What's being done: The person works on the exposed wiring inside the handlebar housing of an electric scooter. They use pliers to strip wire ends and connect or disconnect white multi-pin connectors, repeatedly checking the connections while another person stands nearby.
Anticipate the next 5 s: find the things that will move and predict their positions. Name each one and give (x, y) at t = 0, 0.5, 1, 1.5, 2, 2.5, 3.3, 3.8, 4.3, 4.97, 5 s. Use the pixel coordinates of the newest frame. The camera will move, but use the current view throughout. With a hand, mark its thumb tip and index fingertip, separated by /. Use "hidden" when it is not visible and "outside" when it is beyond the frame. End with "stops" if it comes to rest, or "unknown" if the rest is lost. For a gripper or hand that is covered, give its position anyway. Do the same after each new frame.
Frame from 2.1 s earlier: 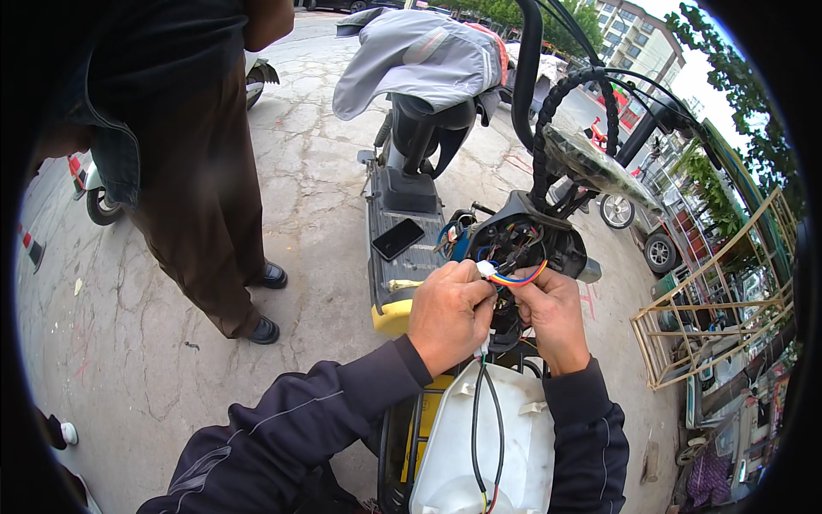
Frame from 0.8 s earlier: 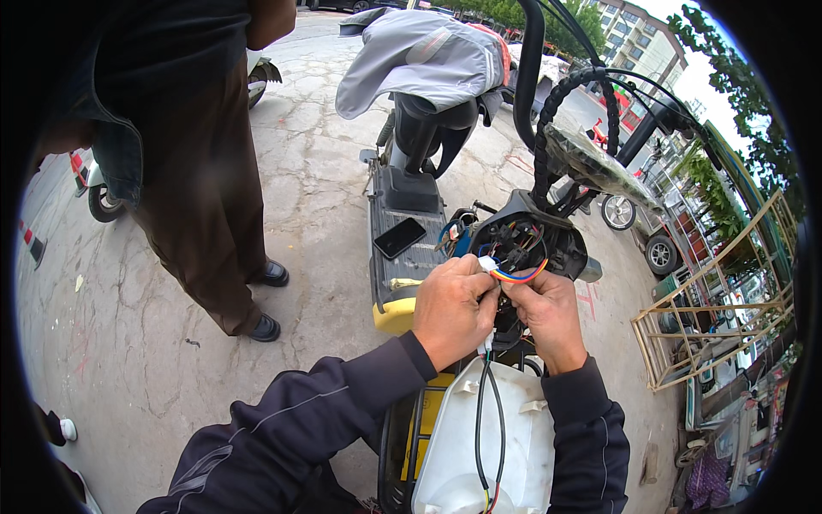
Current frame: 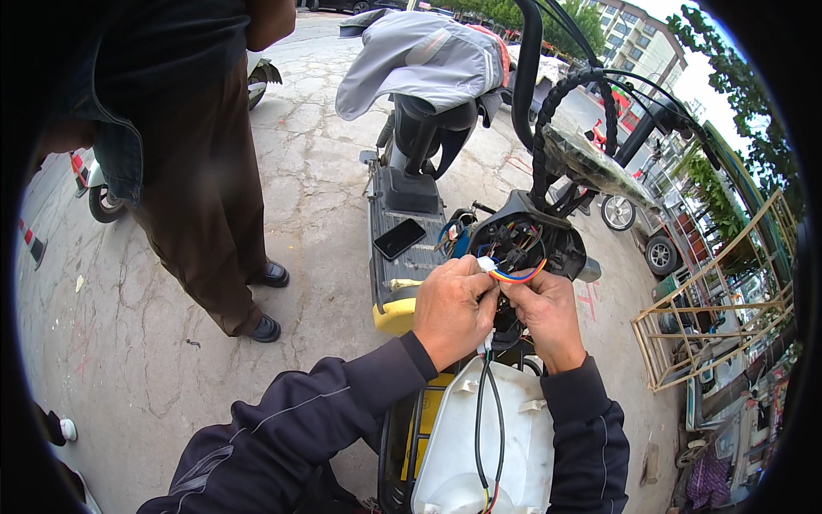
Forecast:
left hand: (493, 289)/(498, 284) (493, 288)/(499, 284) (494, 289)/(499, 283) (494, 291)/(497, 287) (490, 291)/(497, 281) (494, 295)/(492, 289) (492, 291)/(499, 281) (493, 289)/(500, 277) (496, 306)/(494, 302) (494, 310)/(496, 309) (494, 310)/(496, 309)
right hand: (509, 282)/(503, 291) (508, 281)/(502, 289) (508, 282)/(501, 289) (513, 273)/(508, 279) (513, 273)/(510, 280) (510, 271)/(509, 284) (508, 272)/(505, 283) (507, 272)/(505, 282) (514, 270)/(510, 278) stops

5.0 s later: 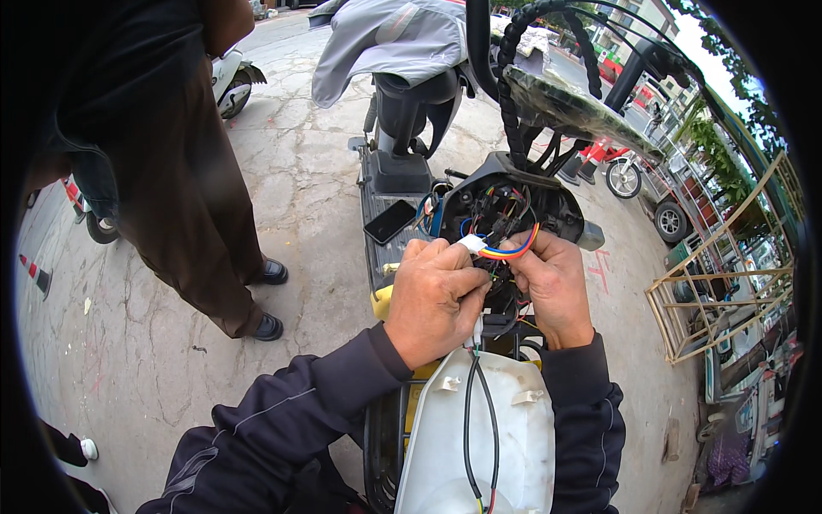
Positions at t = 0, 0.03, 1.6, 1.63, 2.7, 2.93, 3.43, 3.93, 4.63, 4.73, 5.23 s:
left hand: (481, 288)/(482, 287) (481, 288)/(482, 287) (475, 302)/(467, 289) (475, 302)/(467, 288) (465, 307)/(455, 288) (481, 296)/(473, 282) (485, 291)/(483, 277) (486, 293)/(488, 274) (486, 285)/(483, 279) (481, 285)/(481, 279) (484, 293)/(482, 291)

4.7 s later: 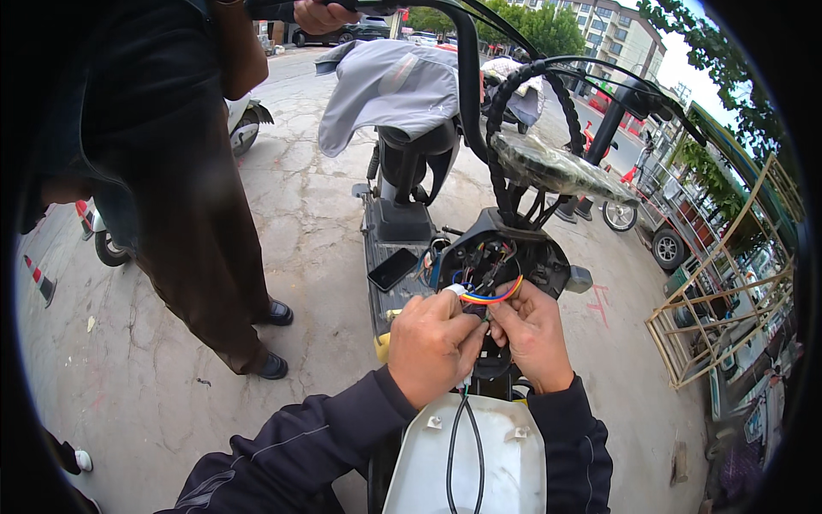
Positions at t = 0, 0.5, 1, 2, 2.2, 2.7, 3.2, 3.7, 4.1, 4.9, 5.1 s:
left hand: (476, 330)/(475, 325) (478, 338)/(477, 336) (482, 342)/(482, 336) (479, 337)/(482, 334) (481, 335)/(482, 328) (476, 327)/(477, 325) (475, 334)/(474, 331) (473, 333)/(476, 331) (474, 331)/(476, 330) (469, 334)/(470, 320) (452, 332)/(461, 313)
right hand: (491, 300)/(488, 298) (504, 296)/(496, 312) (502, 299)/(500, 314) (504, 300)/(505, 314) (508, 299)/(503, 314) (511, 292)/(497, 305) (499, 302)/(496, 313) (497, 298)/(494, 312) (498, 297)/(494, 308) (497, 313)/(495, 323) (506, 311)/(502, 323)

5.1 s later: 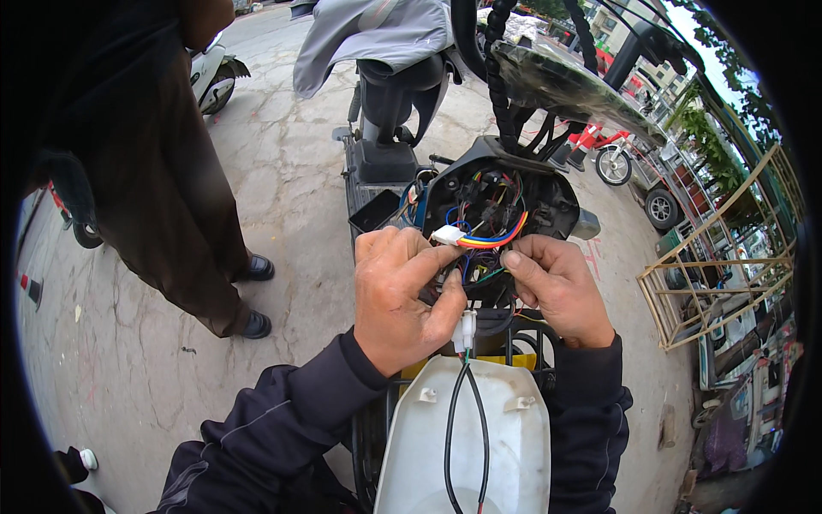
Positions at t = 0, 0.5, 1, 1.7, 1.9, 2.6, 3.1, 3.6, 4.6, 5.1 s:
left hand: (443, 279)/(453, 256) (445, 285)/(449, 255) (451, 293)/(467, 264) (438, 300)/(461, 263) (445, 301)/(458, 258) (446, 261)/(457, 256) (448, 267)/(456, 260) (449, 265)/(455, 259) (468, 275)/(468, 266) (466, 267)/(463, 267)
right hand: (506, 255)/(501, 269) (502, 260)/(498, 267) (493, 244)/(487, 250) (510, 238)/(499, 250) (508, 243)/(499, 256) (500, 255)/(491, 259) (506, 253)/(496, 252) (503, 249)/(497, 253) (496, 251)/(487, 254) (498, 250)/(489, 257)

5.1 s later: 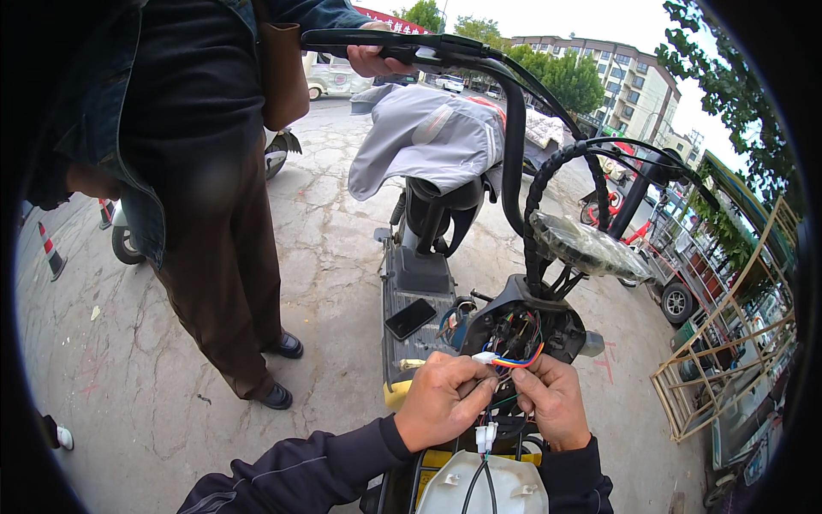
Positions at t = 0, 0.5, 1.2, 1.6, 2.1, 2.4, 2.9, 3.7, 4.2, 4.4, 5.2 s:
multicolored wire bundle with white connectors: (500, 368) (498, 362) (499, 364) (500, 358) (499, 356) (496, 364) (496, 367) (501, 374) (521, 376) (527, 375) (517, 378)
left hand: (490, 382)/(488, 381) (489, 377)/(487, 383) (484, 380)/(483, 383) (499, 378)/(497, 375) (494, 375)/(492, 378) (471, 376)/(491, 365) (471, 386)/(483, 366) (472, 384)/(465, 366) (483, 399)/(491, 374) (495, 387)/(503, 370) (474, 376)/(491, 362)
right hand: (517, 368)/(509, 373) (521, 363)/(514, 376) (522, 367)/(514, 373) (519, 367)/(513, 370) (523, 363)/(515, 370) (518, 362)/(510, 367) (517, 366)/(510, 369) (524, 387)/(521, 379) (542, 394)/(539, 385) stops

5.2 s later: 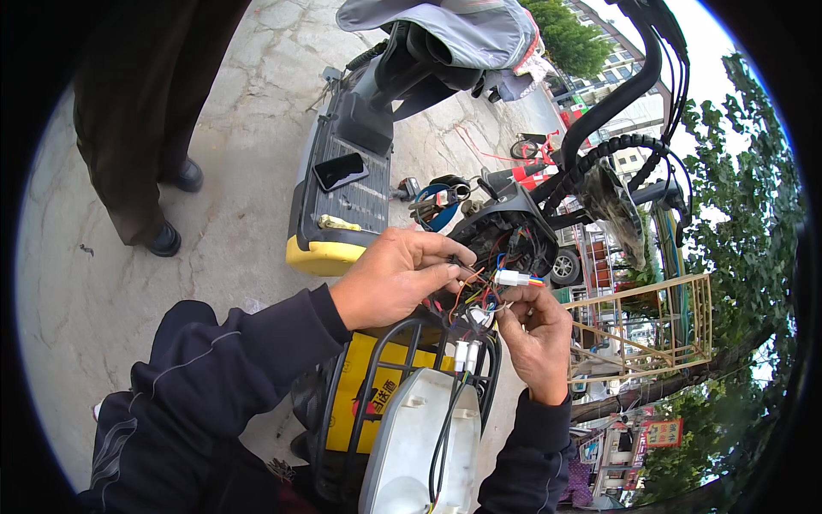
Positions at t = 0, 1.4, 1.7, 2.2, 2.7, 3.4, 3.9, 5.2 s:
multicolored wire bundle with white connectors: (492, 287) (488, 288) (481, 286) (485, 291) (487, 294) (487, 284) (488, 283) (463, 279)
left hand: (456, 270)/(474, 261) (450, 265)/(463, 256) (440, 270)/(457, 257) (434, 304)/(458, 286) (419, 334)/(467, 327) (449, 249)/(462, 244) (436, 248)/(451, 239) (443, 260)/(452, 244)
right hand: (501, 312)/(505, 301) (492, 316)/(496, 284) (487, 316)/(493, 292) (490, 315)/(495, 291) (491, 317)/(495, 288) (510, 298)/(508, 266) (544, 280)/(517, 260) (476, 287)/(482, 280)

